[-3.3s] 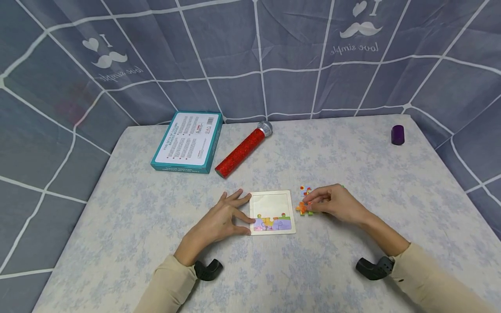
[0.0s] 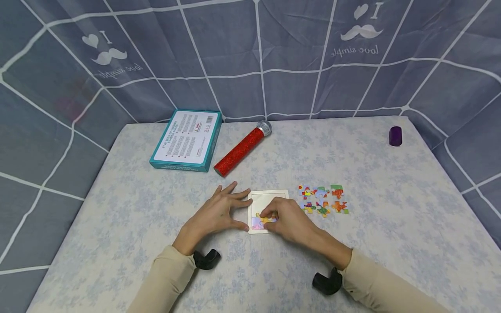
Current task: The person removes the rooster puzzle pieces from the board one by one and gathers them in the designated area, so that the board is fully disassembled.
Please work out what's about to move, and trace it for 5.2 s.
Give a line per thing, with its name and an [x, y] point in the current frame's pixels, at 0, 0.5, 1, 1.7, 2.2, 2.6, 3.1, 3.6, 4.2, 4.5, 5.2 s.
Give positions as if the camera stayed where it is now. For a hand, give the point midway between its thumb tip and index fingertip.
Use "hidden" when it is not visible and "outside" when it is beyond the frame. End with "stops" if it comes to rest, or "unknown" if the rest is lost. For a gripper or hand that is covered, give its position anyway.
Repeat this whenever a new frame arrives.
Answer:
lavender and pink corner puzzle piece: [258, 223] [258, 222] [258, 223] [261, 223] [301, 225] [308, 227] [310, 225] [309, 225] hidden hidden hidden
right hand: [260, 223] [260, 224] [261, 224] [263, 221] [302, 224] [310, 223] [310, 223] [310, 221] [278, 218] [272, 221] [274, 224]

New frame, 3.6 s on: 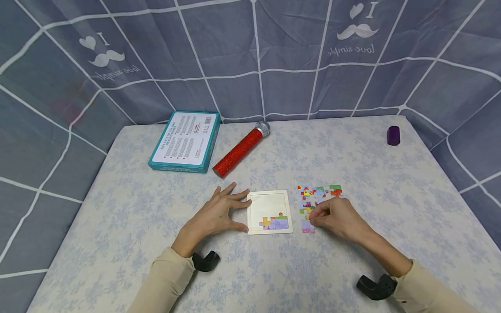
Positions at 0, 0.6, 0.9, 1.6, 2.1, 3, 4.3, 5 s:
yellow and lavender puzzle piece: [268, 223] [268, 223] [268, 223] [269, 223] [270, 224] [323, 225] [326, 225] [327, 228]
right hand: [309, 221] [277, 219] [271, 221] [273, 224] [273, 222] [326, 219] [330, 223] [307, 215]

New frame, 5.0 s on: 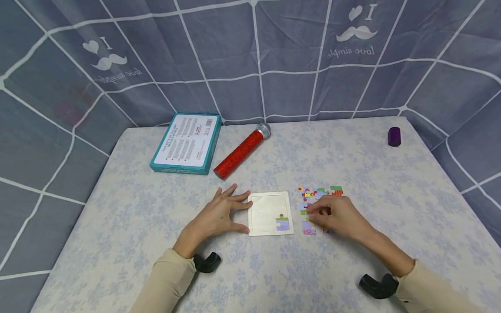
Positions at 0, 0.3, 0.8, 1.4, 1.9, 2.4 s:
green and lavender corner puzzle piece: [283, 223] [283, 223] [282, 224] [283, 224] [312, 224] [348, 228]
right hand: [307, 217] [286, 218] [281, 220] [282, 219] [312, 217] [345, 219]

